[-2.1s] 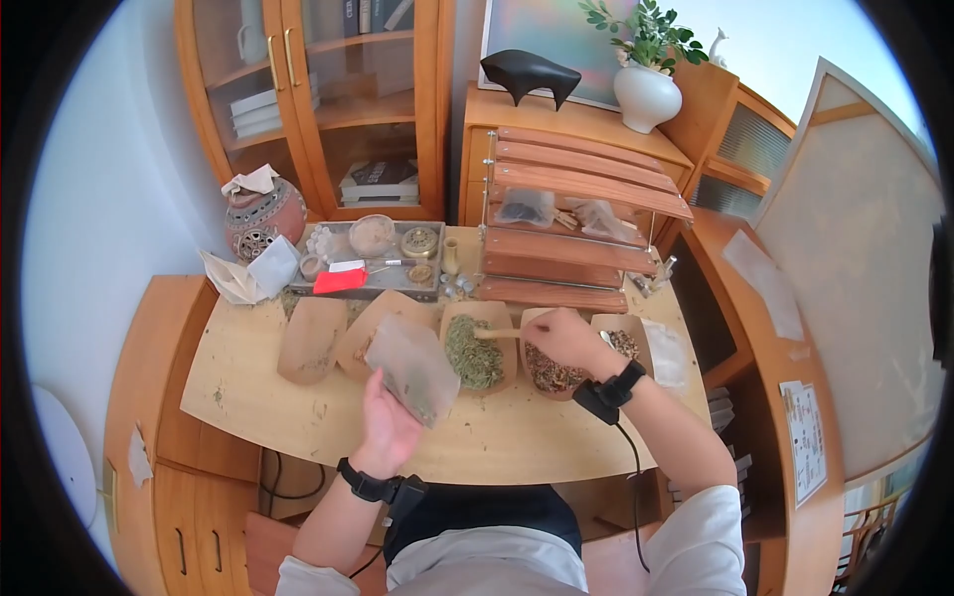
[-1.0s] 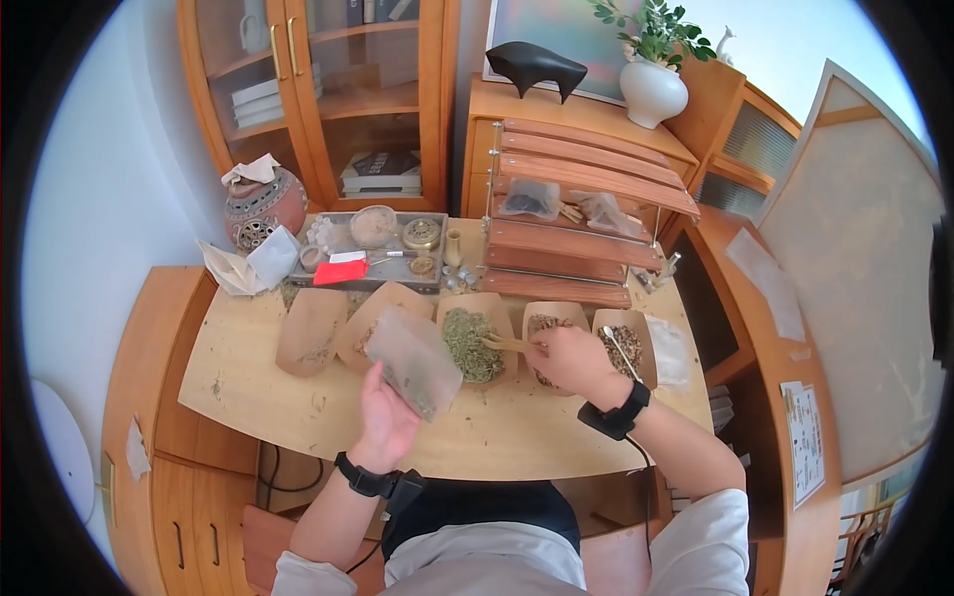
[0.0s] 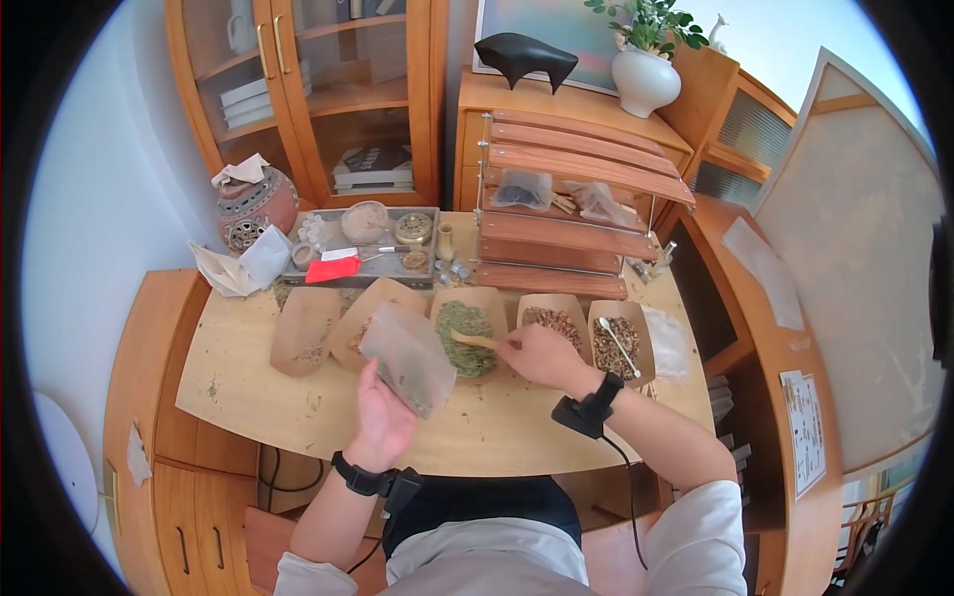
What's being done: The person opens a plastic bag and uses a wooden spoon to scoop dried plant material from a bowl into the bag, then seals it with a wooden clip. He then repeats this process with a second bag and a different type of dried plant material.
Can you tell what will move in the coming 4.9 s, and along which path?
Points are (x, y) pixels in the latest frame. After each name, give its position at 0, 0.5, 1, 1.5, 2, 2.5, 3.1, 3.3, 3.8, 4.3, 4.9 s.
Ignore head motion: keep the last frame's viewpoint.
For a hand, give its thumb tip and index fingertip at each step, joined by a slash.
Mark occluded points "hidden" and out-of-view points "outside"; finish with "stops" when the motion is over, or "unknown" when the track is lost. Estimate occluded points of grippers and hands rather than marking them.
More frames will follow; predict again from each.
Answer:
translucent sachet bag: hidden hidden (422, 341) (425, 339) (394, 371) (394, 394) (396, 392) (396, 391) (403, 341) (426, 334) (391, 349)
wooden tongs: (479, 341) (475, 339) (493, 304) (488, 311) (481, 352) (493, 349) (469, 346) (472, 343) (489, 302) (467, 322) (491, 329)
right hand: (502, 347)/(510, 355) (502, 346)/(503, 349) (531, 320)/(523, 329) (531, 327)/(531, 324) (509, 364)/(510, 361) (521, 351)/(531, 362) (496, 355)/(500, 358) (500, 350)/(501, 351) (525, 318)/(519, 327) (511, 329)/(508, 330) (513, 331)/(524, 340)

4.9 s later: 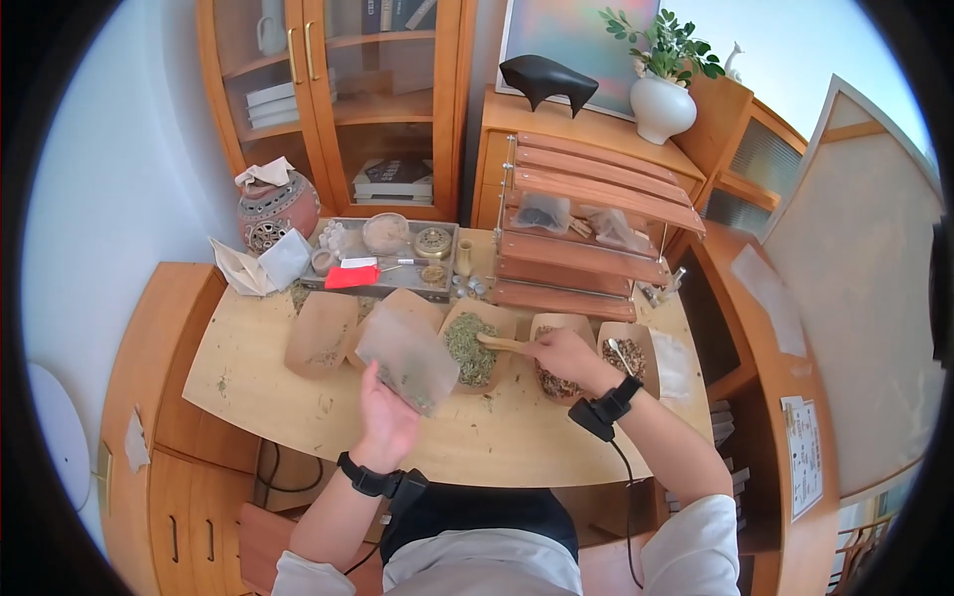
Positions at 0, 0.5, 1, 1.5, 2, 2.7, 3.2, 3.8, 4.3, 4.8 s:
translucent sachet bag: (408, 358) (406, 359) (403, 359) (414, 365) (419, 366) (429, 354) (415, 362) (398, 373) (408, 400) (406, 404)
wooden tongs: (505, 344) (485, 357) (491, 359) (505, 353) (480, 357) (504, 331) (485, 337) (500, 344) (507, 350) (470, 352)
left hand: (377, 359)/(403, 343) (373, 361)/(399, 346) (370, 361)/(397, 344) (380, 364)/(404, 349) (387, 362)/(412, 349) (395, 351)/(423, 339) unknown
right hand: (527, 347)/(536, 356) (509, 364)/(514, 363) (511, 373)/(516, 371) (531, 355)/(534, 364) (496, 364)/(501, 368) (529, 342)/(528, 340) (516, 346)/(518, 340) (526, 355)/(529, 358) (531, 357)/(537, 360) (496, 361)/(502, 364)

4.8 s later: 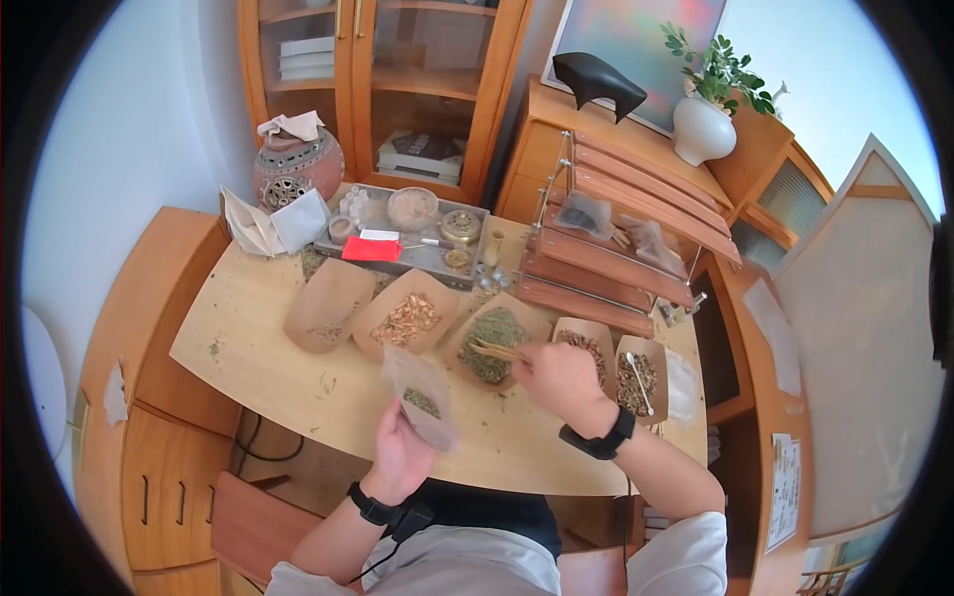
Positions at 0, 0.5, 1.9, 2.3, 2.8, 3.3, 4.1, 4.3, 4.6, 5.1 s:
translucent sachet bag: (420, 396) (428, 401) (442, 366) stops
wooden tongs: (496, 350) (511, 328) (535, 351) (512, 353) (535, 357) (518, 365) (527, 355) (547, 350) (528, 354) (518, 350)
left hand: (397, 398)/(422, 385) (402, 399)/(426, 383) (416, 367)/(439, 349) stops
right hand: (523, 363)/(527, 366) (541, 334)/(543, 327) (560, 354)/(560, 368) (537, 365)/(538, 371) (563, 366)/(564, 373) (544, 372)/(545, 386) (546, 372)/(548, 369) (571, 359)/(573, 365) (552, 361)/(555, 361) (537, 364)/(545, 368)

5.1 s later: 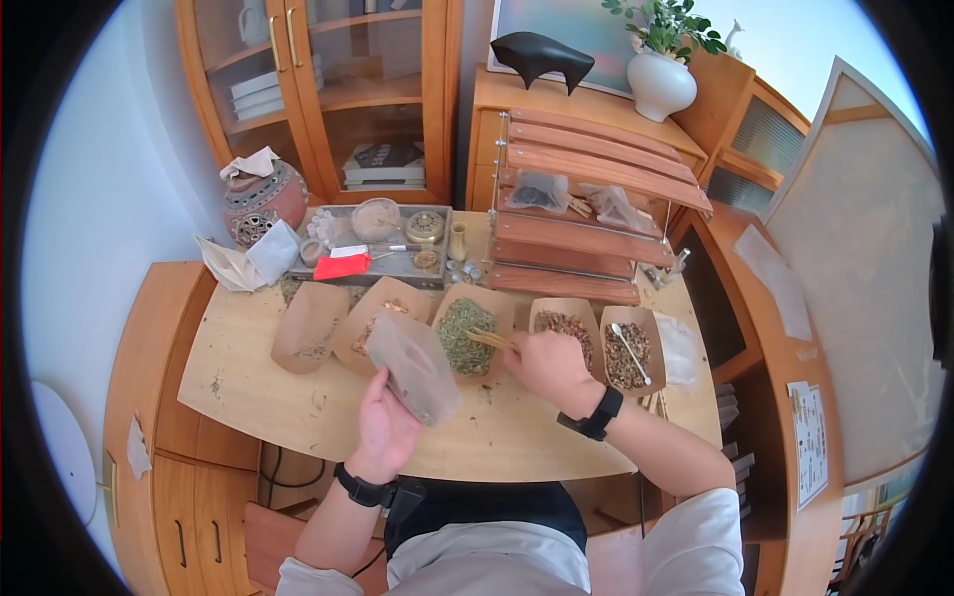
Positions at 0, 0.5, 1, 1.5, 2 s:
translucent sachet bag: (413, 365) (414, 358) (416, 351) (438, 324) (429, 329)
wooden tongs: (490, 340) (487, 330) (495, 319) (500, 300) (507, 308)
right hand: (511, 350)/(522, 353) (506, 343)/(517, 346) (520, 335)/(524, 335) (537, 324)/(539, 318) (550, 328)/(548, 321)

